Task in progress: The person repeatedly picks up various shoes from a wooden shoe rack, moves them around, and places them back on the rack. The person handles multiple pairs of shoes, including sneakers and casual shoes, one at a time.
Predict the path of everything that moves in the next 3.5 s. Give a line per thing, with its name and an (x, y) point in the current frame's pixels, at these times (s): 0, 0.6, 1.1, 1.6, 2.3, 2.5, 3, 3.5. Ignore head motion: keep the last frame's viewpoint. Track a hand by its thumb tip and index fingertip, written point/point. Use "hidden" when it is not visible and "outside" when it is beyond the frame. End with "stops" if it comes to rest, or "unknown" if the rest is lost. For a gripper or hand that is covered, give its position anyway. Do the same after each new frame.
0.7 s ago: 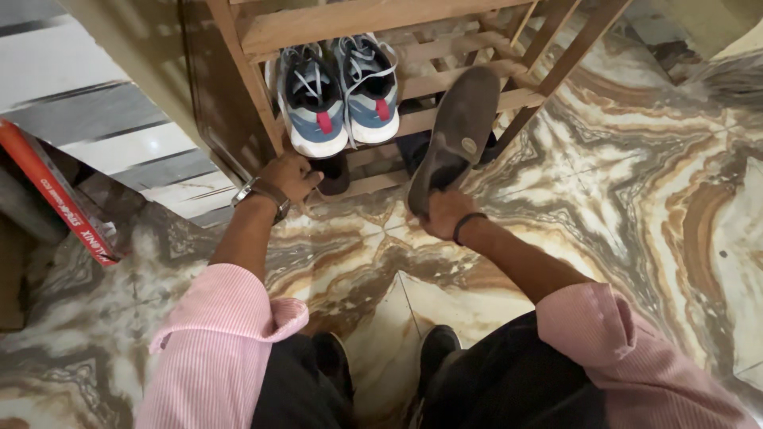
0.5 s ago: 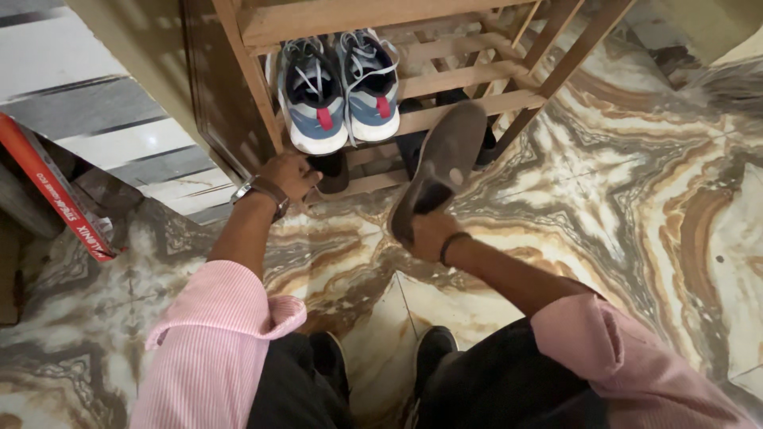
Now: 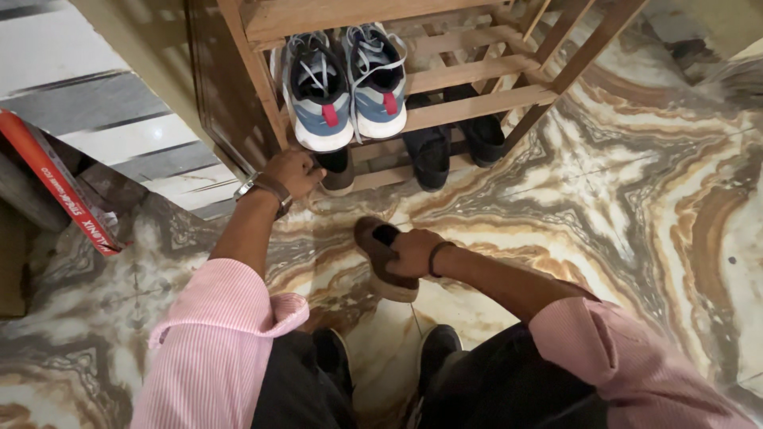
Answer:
brown slip-on shoe: (385, 256) (381, 168) (373, 170) stops
right hand: (388, 268)/(404, 260) (399, 205)/(399, 185) (402, 242)/(400, 225) (375, 240)/(365, 219) (375, 223)/(374, 200) (364, 200)/(367, 197) (393, 163)/(404, 161) (438, 196)/(436, 173)

